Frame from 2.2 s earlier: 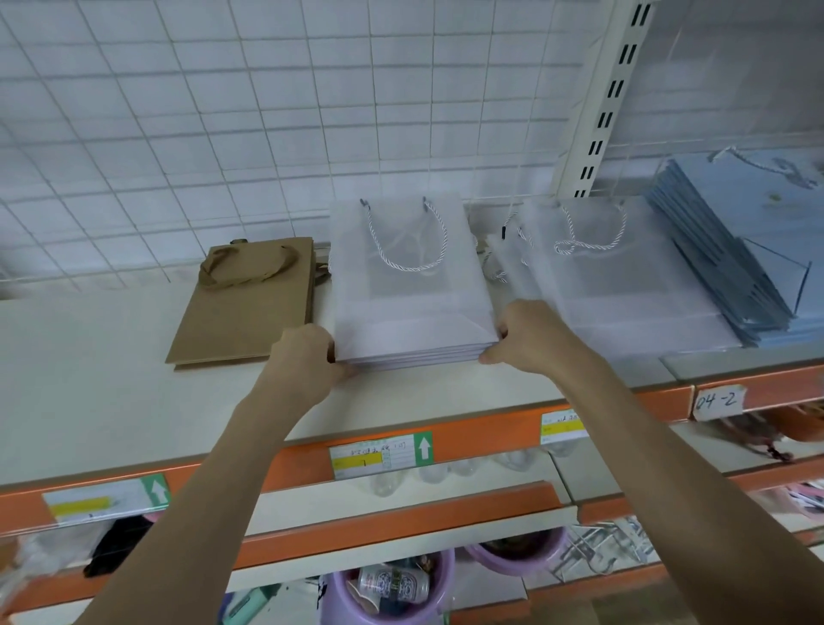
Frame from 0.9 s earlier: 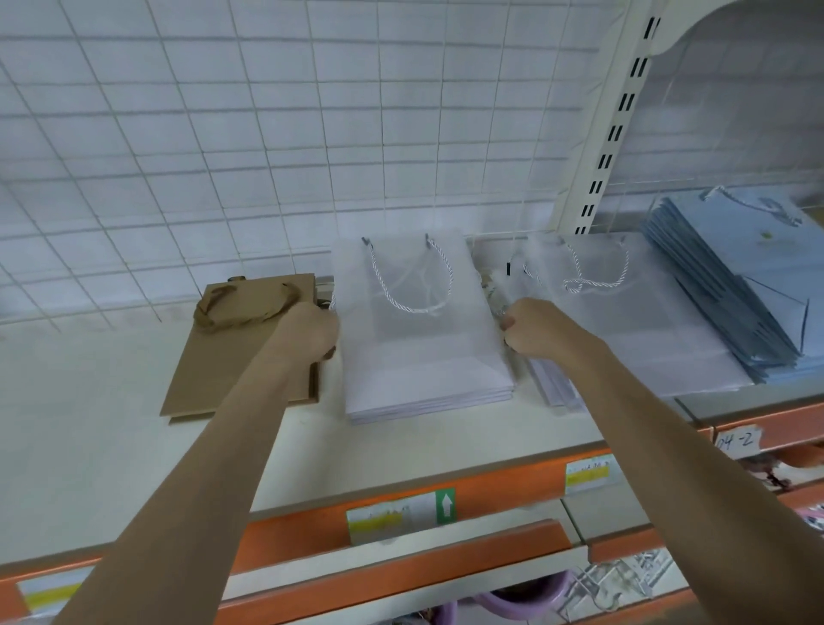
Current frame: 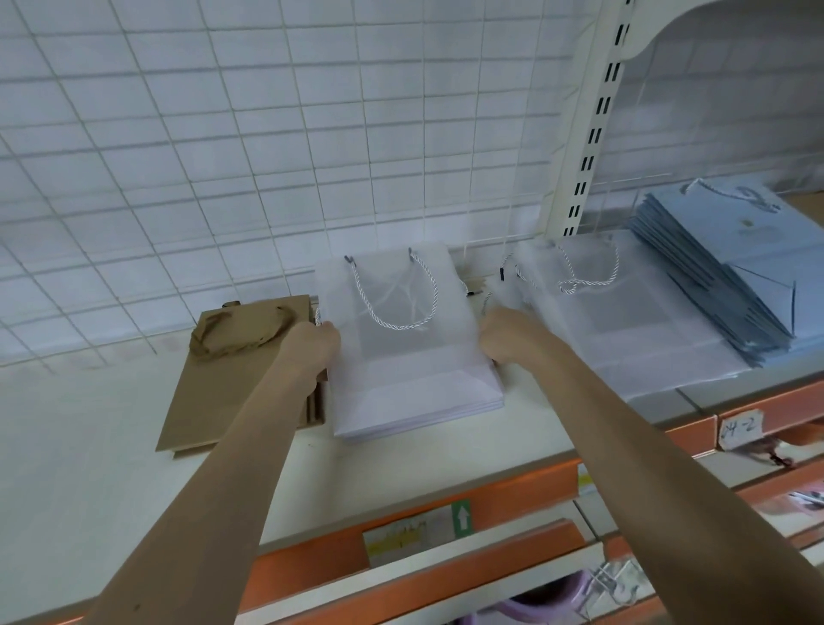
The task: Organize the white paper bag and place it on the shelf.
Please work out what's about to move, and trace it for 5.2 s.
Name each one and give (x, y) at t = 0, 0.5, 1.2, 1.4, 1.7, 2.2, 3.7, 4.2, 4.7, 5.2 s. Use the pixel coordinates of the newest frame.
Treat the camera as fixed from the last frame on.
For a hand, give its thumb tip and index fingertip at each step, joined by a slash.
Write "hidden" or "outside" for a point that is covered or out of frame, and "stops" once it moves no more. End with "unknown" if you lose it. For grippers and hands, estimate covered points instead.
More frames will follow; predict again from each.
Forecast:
stack of translucent white gift bags: (406, 340) (424, 333) stops
stack of translucent white gift bags: (618, 313) (618, 313) (618, 313) (618, 313) (618, 313) (628, 315) (600, 316) stops
left hand: (327, 326)/(321, 337) (412, 309)/(385, 328) (504, 348)/(466, 306) (489, 348)/(449, 311) (498, 348)/(450, 315) (675, 394)/(554, 319) (619, 422)/(536, 374) (601, 400)/(559, 399) (584, 402)/(577, 410) (532, 396)/(544, 405)
right hand: (499, 352)/(496, 353) (577, 299)/(593, 314) (623, 304)/(615, 304) (604, 307)/(600, 302) (594, 307)/(586, 299) (691, 401)/(671, 295) (689, 402)/(665, 362) (694, 384)/(691, 366) (697, 386)/(689, 365) (725, 335)/(716, 346)

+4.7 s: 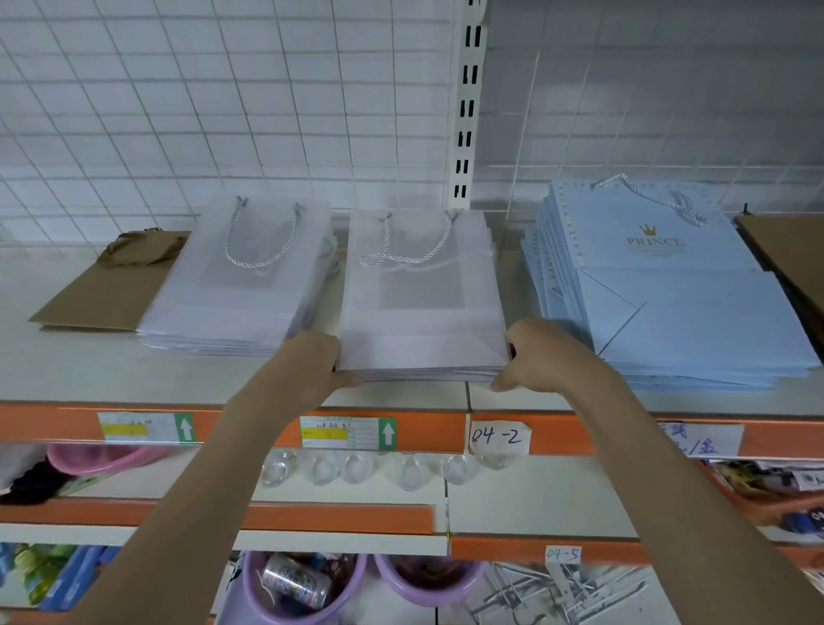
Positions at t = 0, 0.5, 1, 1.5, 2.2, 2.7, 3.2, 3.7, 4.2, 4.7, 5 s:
left hand: (362, 372)/(325, 371) (312, 353)/(311, 362) (380, 243)/(352, 291) (390, 244)/(377, 281) (394, 229)/(374, 269) (362, 386)/(324, 377) (358, 362)/(327, 367) (356, 369)/(319, 367) (353, 376)/(317, 366) (378, 342)/(350, 295) (546, 350)/(514, 315)
right hand: (488, 389)/(500, 368) (540, 344)/(531, 354) (449, 252)/(485, 286) (445, 270)/(471, 285) (444, 268)/(480, 288) (467, 399)/(497, 385) (474, 389)/(491, 368) (468, 384)/(496, 367) (479, 385)/(495, 368) (526, 337)/(531, 341) (638, 314)/(636, 296)

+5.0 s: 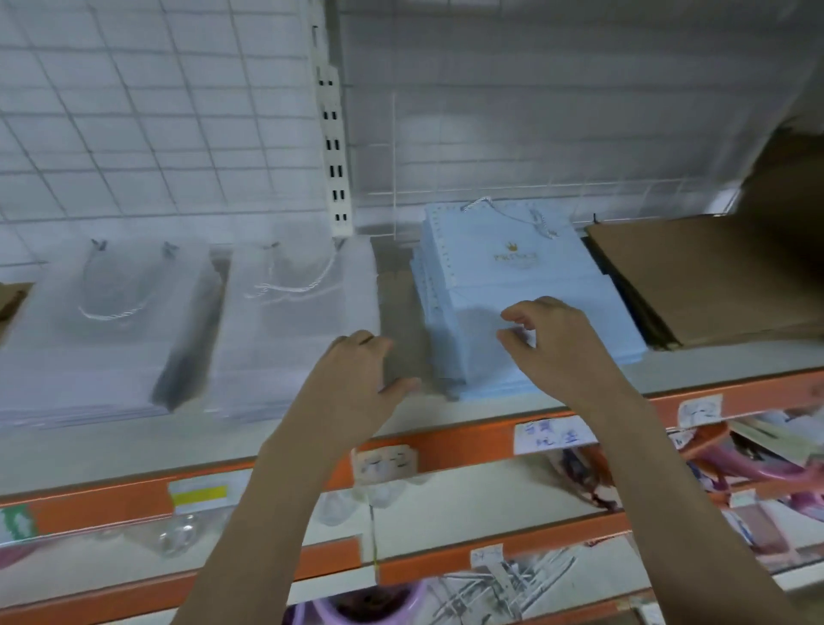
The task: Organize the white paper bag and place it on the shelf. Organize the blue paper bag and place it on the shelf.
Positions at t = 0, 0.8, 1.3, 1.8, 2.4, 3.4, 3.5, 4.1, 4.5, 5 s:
left hand: (421, 372)/(395, 339) (491, 398)/(450, 369) (500, 399)/(456, 373) (482, 274)/(424, 290) (493, 245)/(458, 277) (482, 243)/(468, 273) (484, 243)/(475, 273) (475, 258)/(433, 299) (535, 396)/(474, 348) (514, 401)/(462, 363)
right hand: (500, 326)/(500, 309) (632, 348)/(630, 335) (613, 376)/(607, 336) (630, 275)/(618, 278) (549, 266)/(531, 287) (554, 266)/(530, 282) (556, 265)/(532, 284) (593, 262)/(578, 292) (613, 389)/(573, 339) (603, 379)/(595, 345)

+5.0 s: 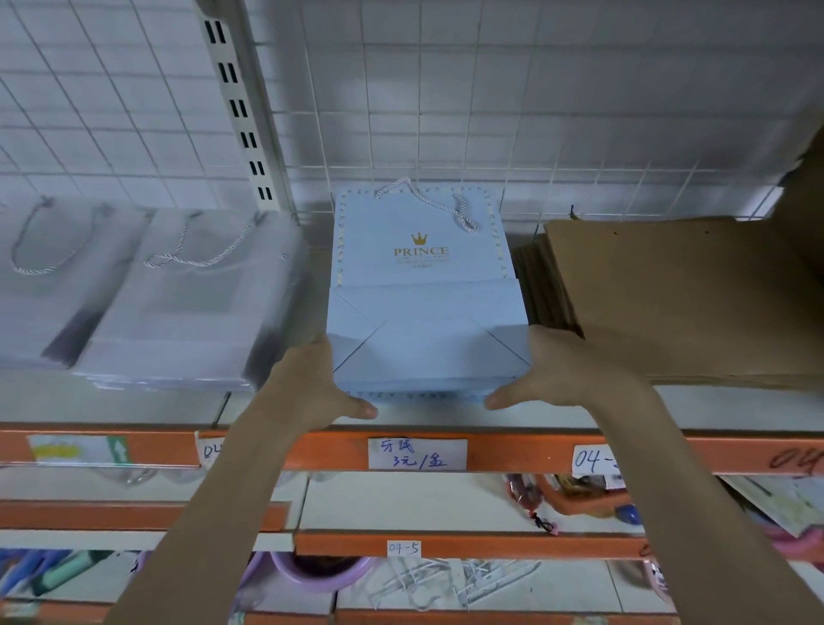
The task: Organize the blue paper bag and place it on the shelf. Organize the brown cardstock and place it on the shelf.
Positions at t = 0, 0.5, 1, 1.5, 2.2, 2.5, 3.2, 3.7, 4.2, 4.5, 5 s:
stack of brown cardstock: (682, 299) (682, 299) (682, 299) (682, 299) (682, 299) (682, 299) (682, 299) (686, 305) (653, 303) stops
left hand: (377, 412)/(341, 361) (363, 404)/(327, 370) (350, 398)/(318, 383) (347, 396)/(326, 384) (346, 394)/(325, 371) (348, 398)/(318, 356) (668, 362)/(617, 306) (647, 288)/(574, 318) (595, 275)/(540, 306) (600, 256)/(530, 281) (603, 253)/(538, 283)
right hand: (481, 405)/(498, 363) (494, 404)/(524, 379) (495, 403)/(527, 387) (499, 387)/(529, 392) (512, 393)/(526, 382) (512, 398)/(525, 387) (739, 342)/(739, 307) (791, 312)/(774, 295) (760, 297)/(761, 300) (767, 274)/(757, 286) (768, 276)/(768, 282)

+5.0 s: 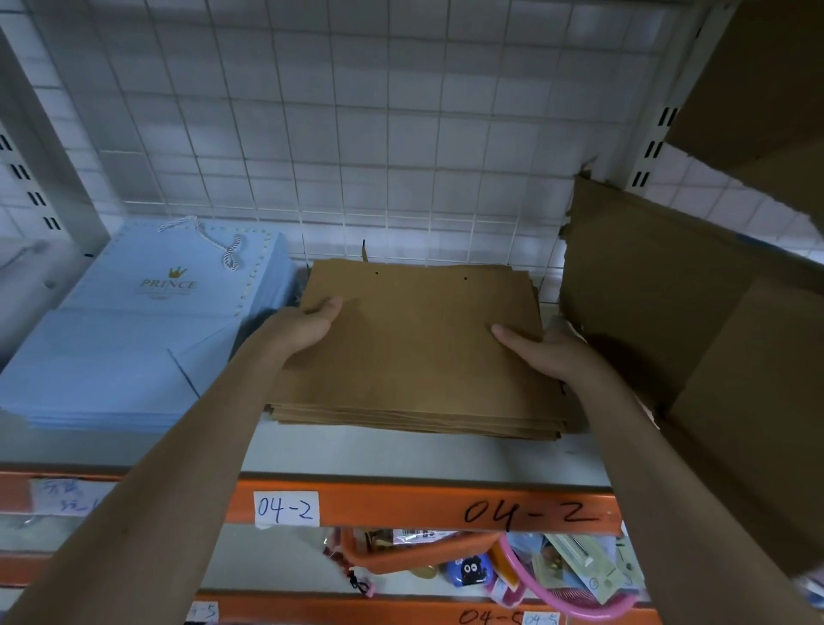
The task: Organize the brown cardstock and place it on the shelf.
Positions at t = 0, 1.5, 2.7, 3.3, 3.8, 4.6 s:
left hand: (343, 293)/(309, 321) (319, 428)/(291, 386) (320, 430)/(274, 393) (321, 433)/(272, 399) (308, 431)/(272, 393) (338, 431)/(313, 327)
right hand: (495, 321)/(531, 328) (516, 437)/(541, 426) (521, 443)/(555, 435) (525, 448)/(550, 440) (527, 445)/(551, 436) (503, 429)/(532, 321)

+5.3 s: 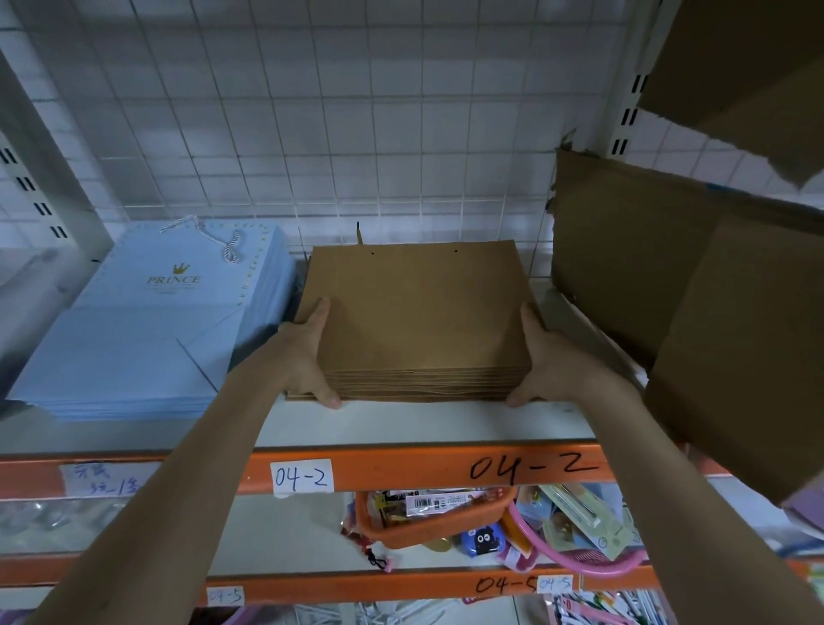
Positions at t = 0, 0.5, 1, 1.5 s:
stack of brown cardstock: (417, 317) (418, 318) (415, 319) (399, 317)
left hand: (340, 410)/(325, 295) (337, 410)/(318, 298) (341, 401)/(324, 304) (326, 389)/(313, 292)
right hand: (505, 405)/(528, 299) (508, 401)/(529, 300) (462, 388)/(478, 301) (415, 387)/(441, 322)

